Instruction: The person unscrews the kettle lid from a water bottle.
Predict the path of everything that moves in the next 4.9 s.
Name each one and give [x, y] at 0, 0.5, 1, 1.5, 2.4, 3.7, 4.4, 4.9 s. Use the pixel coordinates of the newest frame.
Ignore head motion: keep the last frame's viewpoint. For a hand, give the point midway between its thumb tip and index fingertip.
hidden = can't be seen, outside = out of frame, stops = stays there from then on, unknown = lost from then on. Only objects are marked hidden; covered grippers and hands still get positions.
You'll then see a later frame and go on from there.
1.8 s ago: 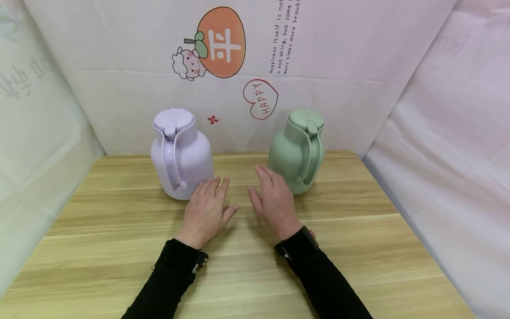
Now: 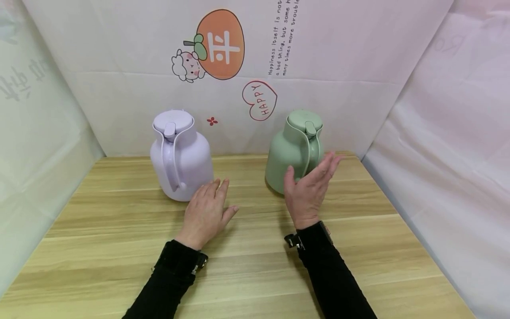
green kettle lid: [305, 121] [305, 121] [305, 121] [305, 121] [303, 123] [299, 125] [296, 125] [295, 126]
right hand: [316, 161] [314, 162] [316, 159] [310, 159] [306, 160] [302, 164] [300, 164] [298, 167]

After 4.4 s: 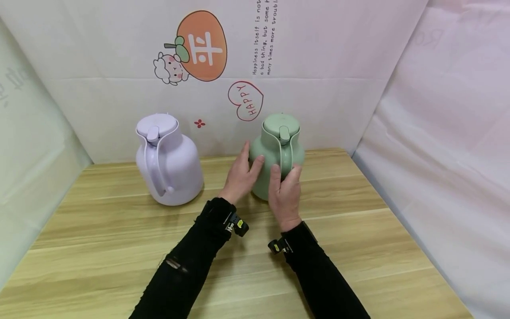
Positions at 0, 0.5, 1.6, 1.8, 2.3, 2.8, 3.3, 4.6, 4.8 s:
green kettle: [277, 161] [276, 162] [268, 171] [267, 173] [263, 178] [261, 181] [260, 183] stops
green kettle lid: [280, 124] [279, 125] [270, 133] [268, 135] [265, 139] [262, 142] [262, 144] stops
left hand: [260, 147] [259, 148] [253, 152] [252, 155] [248, 160] [246, 162] [245, 163] stops
right hand: [286, 163] [284, 165] [278, 173] [277, 175] [273, 180] [270, 186] [269, 189] [266, 194] [266, 195]

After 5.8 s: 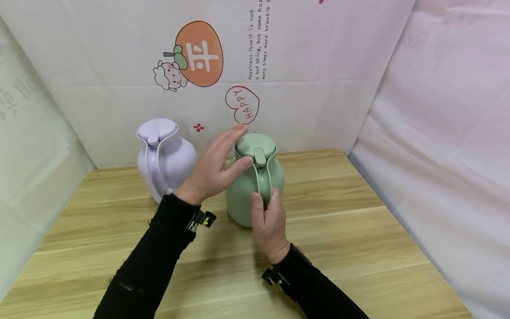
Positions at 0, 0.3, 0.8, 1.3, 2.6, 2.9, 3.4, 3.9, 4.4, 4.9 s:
left hand: [255, 142] [270, 147] [274, 156] [274, 154] [276, 153] [276, 153] [278, 152] [279, 152] stops

